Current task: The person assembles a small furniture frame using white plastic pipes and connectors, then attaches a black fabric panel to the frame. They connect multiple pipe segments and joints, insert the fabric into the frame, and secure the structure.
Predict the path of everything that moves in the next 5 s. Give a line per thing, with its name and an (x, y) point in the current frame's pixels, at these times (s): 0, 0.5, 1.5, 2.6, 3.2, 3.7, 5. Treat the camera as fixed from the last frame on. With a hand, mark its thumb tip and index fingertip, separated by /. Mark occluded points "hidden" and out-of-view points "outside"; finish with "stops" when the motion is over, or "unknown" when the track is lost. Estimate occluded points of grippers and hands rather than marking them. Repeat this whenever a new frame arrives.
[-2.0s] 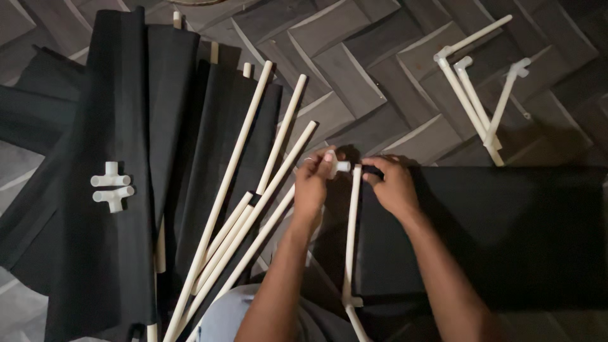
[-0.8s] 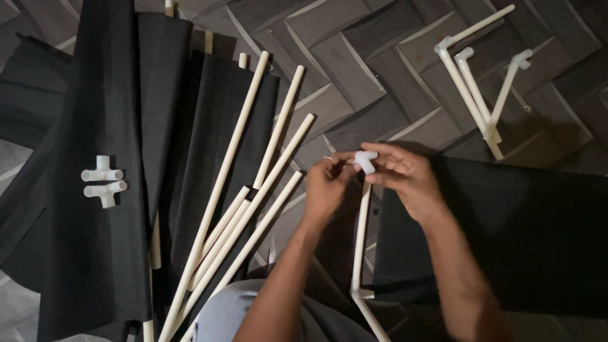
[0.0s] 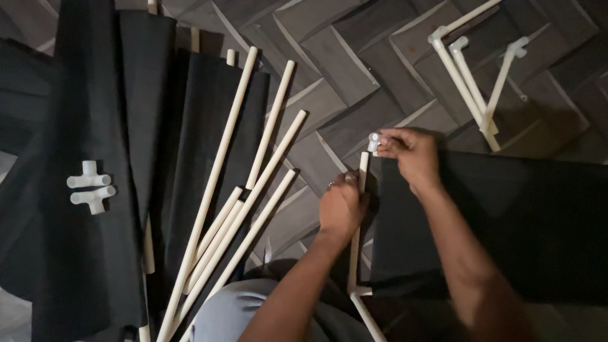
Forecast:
white three-way plastic connector: (374, 143) (371, 136) (390, 152) (385, 141) (384, 134) (387, 137) (378, 137)
left hand: (366, 195)/(357, 174) (365, 186)/(356, 168) (366, 179)/(358, 165) (366, 185)/(360, 173) stops
right hand: (385, 140)/(381, 132) (380, 138)/(377, 130) (397, 157)/(385, 147) (388, 145)/(382, 135) (390, 134)/(385, 127) (394, 138)/(383, 126) (378, 139)/(375, 125)

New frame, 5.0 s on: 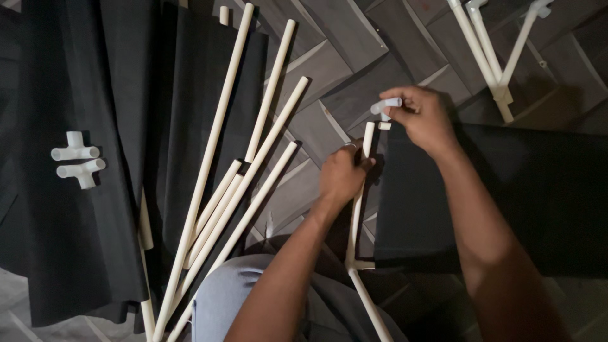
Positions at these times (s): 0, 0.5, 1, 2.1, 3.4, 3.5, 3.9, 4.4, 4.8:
white three-way plastic connector: (385, 107) (381, 108) (379, 107) (376, 110) (407, 180) (417, 147) (394, 106) (385, 100) (379, 109)
right hand: (385, 109)/(382, 94) (393, 105)/(385, 103) (388, 109)/(387, 104) (383, 109)/(381, 100) (409, 169)/(401, 169) (421, 136)/(414, 131) (403, 96)/(403, 92) (386, 104)/(392, 91) (384, 112)/(377, 97)

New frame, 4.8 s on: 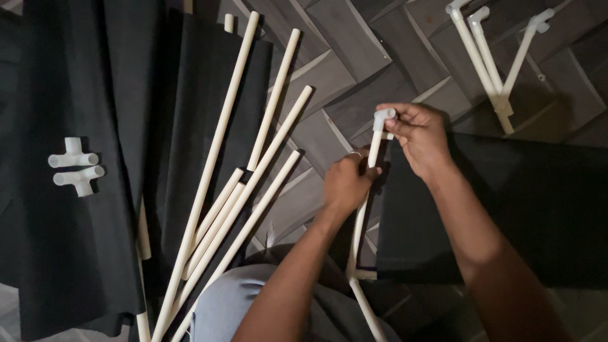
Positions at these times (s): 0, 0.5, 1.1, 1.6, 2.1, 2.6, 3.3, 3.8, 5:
white three-way plastic connector: (383, 118) (382, 122) (375, 131) (373, 131) (377, 136) (372, 138) (374, 140) (372, 145) (366, 147)
black fabric panel with side rods: (494, 211) (494, 211) (494, 211) (508, 216) (502, 225) (500, 223) (498, 222) (500, 223) (494, 213)
left hand: (380, 169)/(372, 154) (375, 168)/(369, 157) (375, 167)/(366, 170) (371, 165)/(359, 154) (373, 151)/(372, 124) (368, 149)/(369, 131) (370, 147)/(373, 132) (368, 152)/(368, 136) (367, 151)/(371, 139)
right hand: (388, 121)/(382, 106) (390, 125)/(382, 114) (386, 137)/(373, 123) (395, 148)/(400, 127) (393, 151)/(407, 145) (404, 153)/(403, 136) (401, 147)/(401, 140) (404, 149)/(405, 144) (390, 148)/(391, 146)

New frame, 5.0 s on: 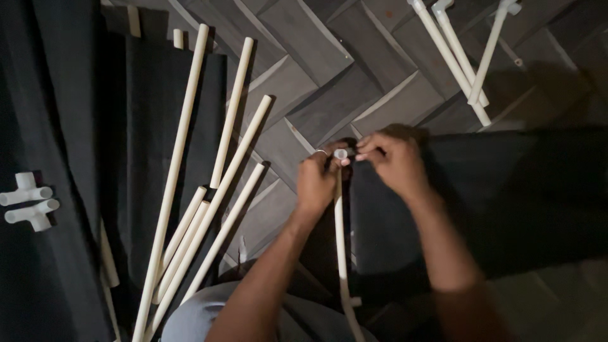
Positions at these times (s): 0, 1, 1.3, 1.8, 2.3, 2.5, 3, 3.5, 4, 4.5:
white three-way plastic connector: (341, 155) (336, 146) (378, 69) (356, 46) outside outside outside hidden hidden hidden
black fabric panel with side rods: (480, 207) (485, 212) (449, 223) (427, 196) (402, 130) (395, 119) (350, 101) (349, 101) (355, 85) (347, 90)
L-shaped white pipe assembly: (341, 258) (330, 254) (311, 161) (289, 138) outside outside outside outside hidden hidden
left hand: (342, 159)/(345, 145) (336, 148)/(340, 139) (265, 116)/(269, 110) (188, 125)/(198, 118) (277, 139)/(267, 135) (316, 157)/(309, 150) (290, 151)/(272, 139) (283, 135)/(276, 139) (285, 134)/(282, 124) (291, 140)/(296, 136)
right hand: (366, 152)/(366, 151) (392, 145)/(382, 136) (438, 105)/(456, 76) (492, 175)/(510, 164) (485, 139)/(481, 137) (461, 129)/(449, 121) (435, 158)/(449, 156) (448, 163)/(450, 159) (478, 204)/(474, 180) (489, 186)/(486, 171)

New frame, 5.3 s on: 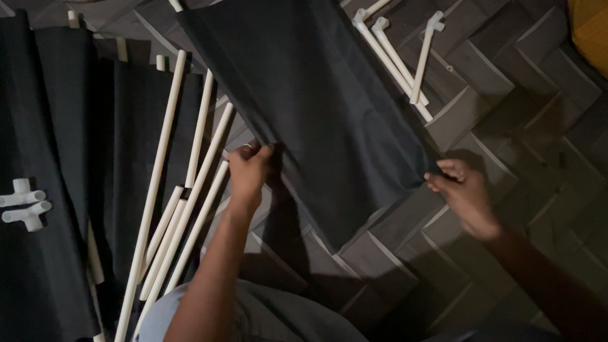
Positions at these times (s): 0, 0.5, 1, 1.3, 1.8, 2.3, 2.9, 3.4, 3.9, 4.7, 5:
black fabric panel with side rods: (306, 105) (306, 96) (312, 101) (315, 100) (316, 88) (310, 82) (308, 82) (312, 83) (311, 84) (325, 89) (324, 88)
left hand: (267, 146)/(270, 146) (256, 131)/(265, 149) (267, 129)/(271, 152) (273, 130)/(281, 144) (294, 141)/(296, 147) (317, 161)/(306, 170) (315, 161)/(304, 173) (313, 159)/(310, 166) (303, 152)/(299, 166) (311, 153)/(311, 168) (310, 151)/(312, 165)
right hand: (432, 177)/(433, 166) (425, 183)/(437, 169) (351, 258)/(351, 253) (366, 255)/(360, 249) (365, 236)/(366, 225) (361, 232)/(359, 220) (362, 220)/(365, 207) (357, 224)/(357, 206) (356, 214)/(351, 203) (361, 213)/(357, 203) (360, 219)/(357, 209)

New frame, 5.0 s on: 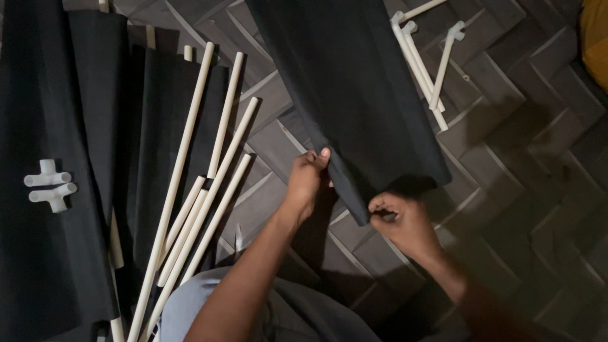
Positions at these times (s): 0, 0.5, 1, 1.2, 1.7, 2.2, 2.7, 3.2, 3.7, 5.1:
black fabric panel with side rods: (347, 87) (347, 88) (344, 83) (342, 83) (331, 63) (330, 67) (340, 71) (344, 68) (337, 62) (340, 42)
short white pipe with connector: (444, 66) (444, 66) (444, 66) (444, 66) (444, 66) (444, 66) (444, 66) (444, 66) (444, 66) (398, 211)
left hand: (327, 147)/(328, 162) (333, 148)/(327, 169) (330, 140)/(332, 157) (330, 140)/(332, 156) (329, 141)/(327, 157) (303, 126)/(297, 146) (334, 175)/(324, 181) (304, 158)/(294, 159) (300, 153)/(290, 149) (327, 184)/(335, 170)
right hand: (371, 218)/(369, 208) (381, 212)/(379, 208) (373, 216)/(373, 209) (370, 213)/(376, 204) (356, 205)/(364, 197) (343, 237)/(348, 226) (348, 227)/(354, 223) (346, 226)/(352, 228) (421, 115)/(433, 93) (484, 267)/(488, 249)

